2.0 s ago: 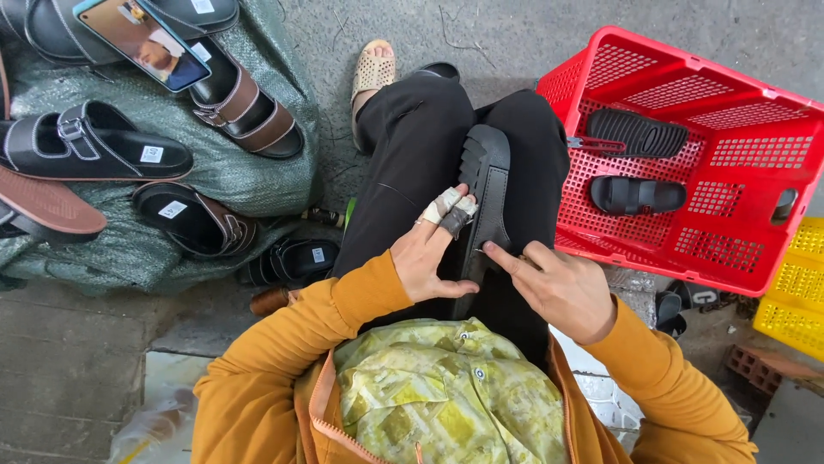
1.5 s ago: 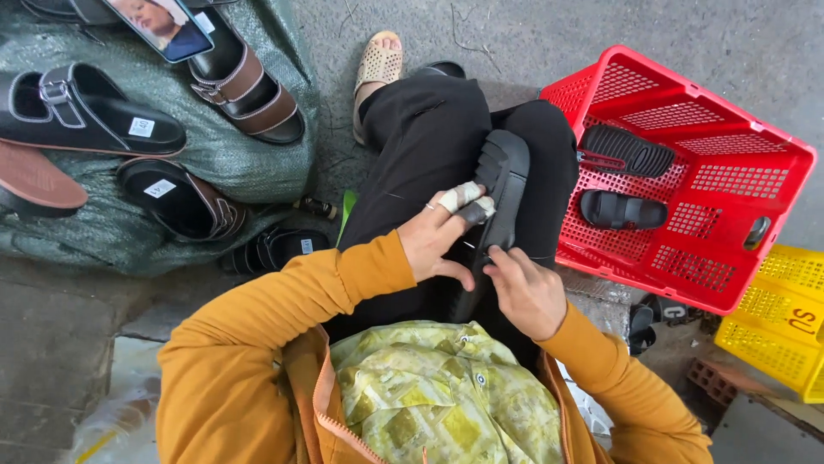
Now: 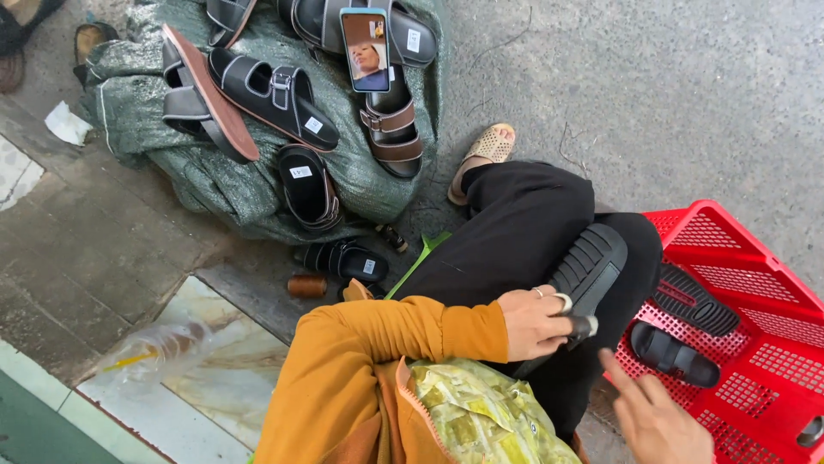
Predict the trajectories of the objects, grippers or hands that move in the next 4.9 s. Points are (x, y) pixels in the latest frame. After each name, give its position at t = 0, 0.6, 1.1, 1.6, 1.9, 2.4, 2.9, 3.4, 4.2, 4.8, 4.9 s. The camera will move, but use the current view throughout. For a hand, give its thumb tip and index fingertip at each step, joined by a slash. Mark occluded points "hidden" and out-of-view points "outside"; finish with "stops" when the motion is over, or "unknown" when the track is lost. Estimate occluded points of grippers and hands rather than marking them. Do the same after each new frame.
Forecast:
stitching awl with wooden handle: hidden (604, 398) (588, 383) (627, 377) (599, 380) (594, 352) (595, 340) (591, 342) (574, 327) stops
left hand: (565, 340)/(571, 325) (564, 360)/(560, 348) (571, 377)/(559, 357) (545, 341)/(519, 312) (579, 275)/(584, 295) (569, 220)/(572, 179) (557, 343)/(580, 270) (546, 335)/(574, 273) (554, 342)/(571, 276) (548, 338)/(566, 279) (547, 338)/(567, 279)
right hand: (615, 396)/(605, 349) (580, 376)/(582, 372) (570, 380)/(569, 369) (620, 375)/(637, 350) (583, 366)/(576, 349) (587, 358)/(587, 330) (588, 352)/(575, 320) (585, 354)/(573, 318) (566, 339)/(577, 321) stops

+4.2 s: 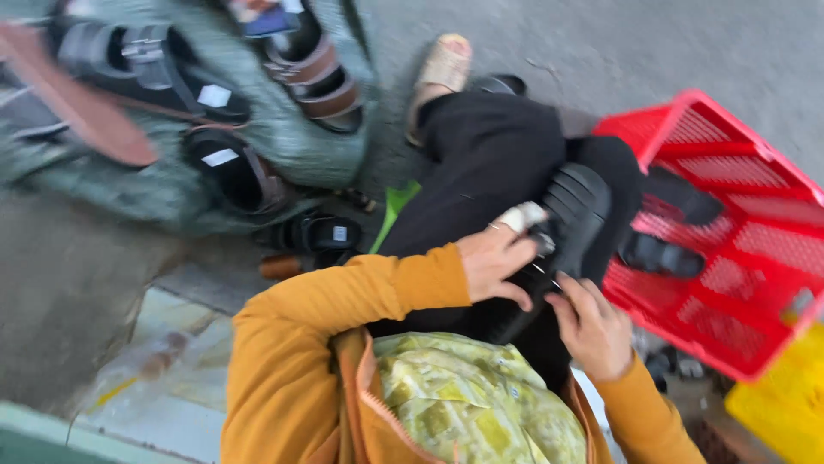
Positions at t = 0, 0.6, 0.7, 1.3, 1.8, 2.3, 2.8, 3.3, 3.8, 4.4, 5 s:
stitching awl with wooden handle: (556, 285) (557, 283) (557, 282) (565, 292) (579, 303) (597, 309) (585, 308) (670, 335) (588, 311) (583, 293) (553, 281)
left hand: (534, 319)/(545, 241) (528, 304)/(542, 235) (527, 305)/(543, 235) (523, 286)/(534, 272) (533, 287)/(537, 266) (556, 310)/(543, 297) (550, 304)/(541, 301) (532, 295)/(504, 265) (574, 138)/(564, 184) (545, 296)/(545, 230) (543, 297)/(541, 235)
right hand: (549, 298)/(559, 278) (553, 294)/(558, 275) (553, 294)/(559, 274) (551, 299)/(564, 272) (572, 310)/(559, 279) (588, 314)/(595, 300) (578, 312)/(577, 304) (663, 317)/(674, 277) (571, 307)/(562, 292) (578, 305)/(562, 277) (549, 287)/(552, 268)

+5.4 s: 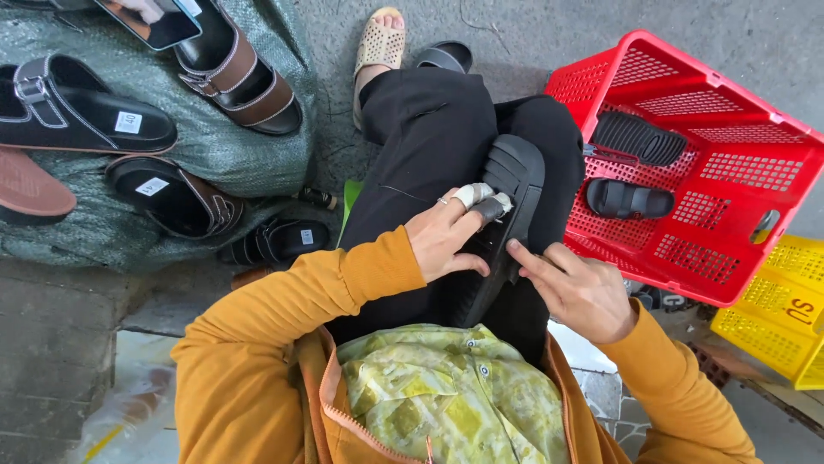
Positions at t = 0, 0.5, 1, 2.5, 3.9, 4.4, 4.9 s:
stitching awl with wooden handle: (528, 262) (514, 253) (513, 254) (555, 264) (559, 286) (556, 319) (558, 278)
left hand: (498, 277)/(484, 223) (498, 276)/(479, 223) (475, 261)/(476, 226) (500, 275)/(490, 272) (513, 272)/(498, 253) (540, 345)/(528, 306) (488, 271)/(457, 254)
right hand: (528, 273)/(511, 251) (513, 267)/(506, 248) (519, 271)/(511, 250) (547, 258)/(547, 248) (535, 284)/(534, 281) (551, 314)/(551, 317) (537, 282)/(549, 242)

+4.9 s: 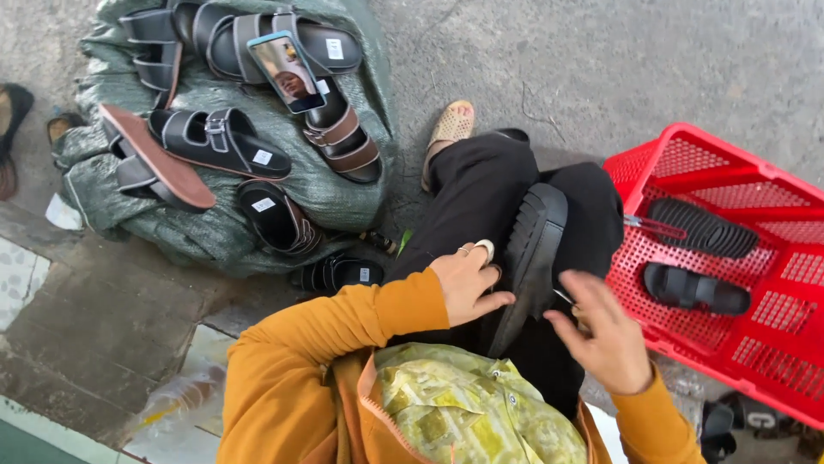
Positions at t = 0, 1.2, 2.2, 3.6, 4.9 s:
stitching awl with wooden handle: (577, 312) (562, 289) (541, 277) hidden (565, 284)
left hand: (511, 297)/(487, 282) (518, 298)/(530, 224) (515, 284)/(497, 263) (522, 306)/(496, 269) (519, 285)/(535, 209)
right hand: (557, 315)/(568, 276) (564, 302)/(540, 276) (536, 288)/(539, 269) (694, 284)/(697, 258) (567, 295)/(544, 268)

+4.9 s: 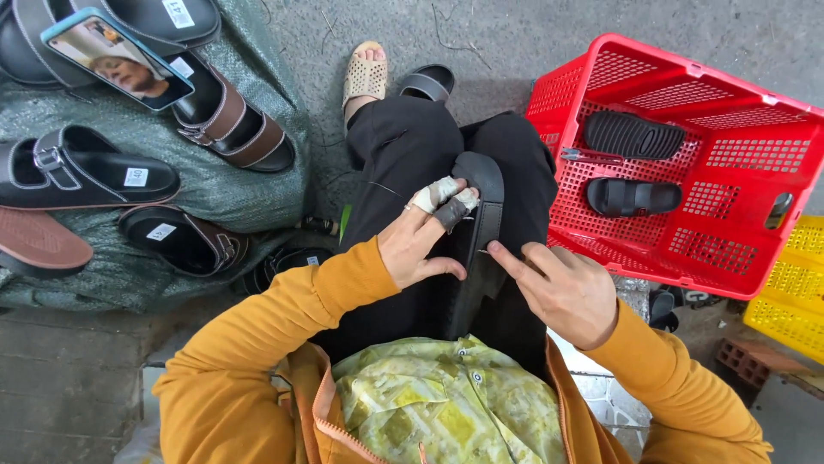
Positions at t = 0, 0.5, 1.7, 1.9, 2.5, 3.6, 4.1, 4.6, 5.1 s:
stitching awl with wooden handle: (518, 262) (490, 252) (526, 267) (539, 276) (595, 319) (538, 299) (521, 257) (515, 259) (504, 245)
left hand: (471, 281)/(471, 194) (470, 278)/(473, 190) (481, 283)/(469, 289) (477, 283)/(461, 294) (478, 283)/(461, 287) (458, 190)/(478, 210) (453, 213)/(441, 154) (472, 270)/(450, 219) (470, 270)/(456, 213)
right hand: (522, 272)/(493, 250) (494, 262)/(486, 242) (528, 281)/(512, 265) (555, 291)/(542, 272) (581, 303)/(579, 289) (517, 284)/(499, 272) (521, 269)/(497, 245) (513, 263)/(489, 241) (505, 261)/(490, 240)

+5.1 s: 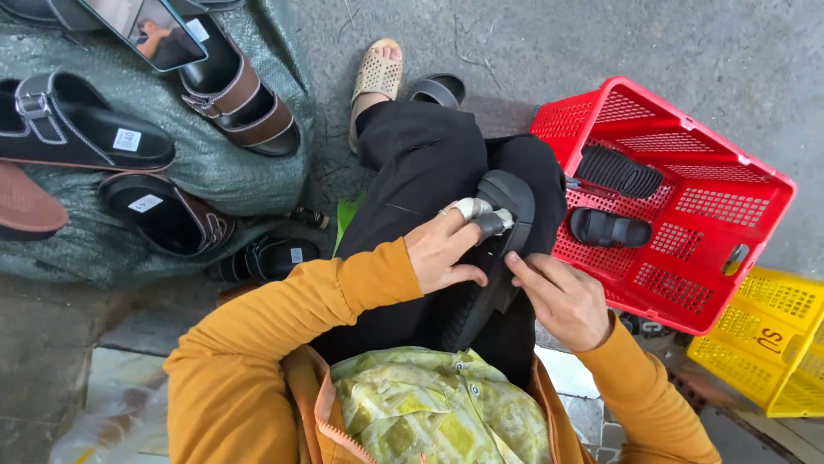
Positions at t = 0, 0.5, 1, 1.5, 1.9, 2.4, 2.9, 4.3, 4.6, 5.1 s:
stitching awl with wooden handle: (521, 266) (513, 264) (538, 274) (539, 277) (517, 268) (519, 270) (513, 270) (554, 315) (544, 293) (537, 271)
left hand: (496, 288)/(486, 231) (493, 288)/(472, 255) (475, 278)/(470, 243) (455, 261)/(485, 235) (494, 284)/(480, 234) (452, 296)/(432, 279) (464, 271)/(481, 256) (503, 271)/(491, 270) (504, 106)/(511, 140) (497, 279)/(472, 238)
right hand: (520, 281)/(509, 259) (508, 273)/(512, 253) (528, 282)/(512, 258) (539, 289)/(514, 265) (519, 282)/(507, 260) (507, 277)/(517, 263) (504, 278)/(510, 261) (532, 307)/(522, 294) (524, 285)/(516, 269) (534, 282)/(513, 256)

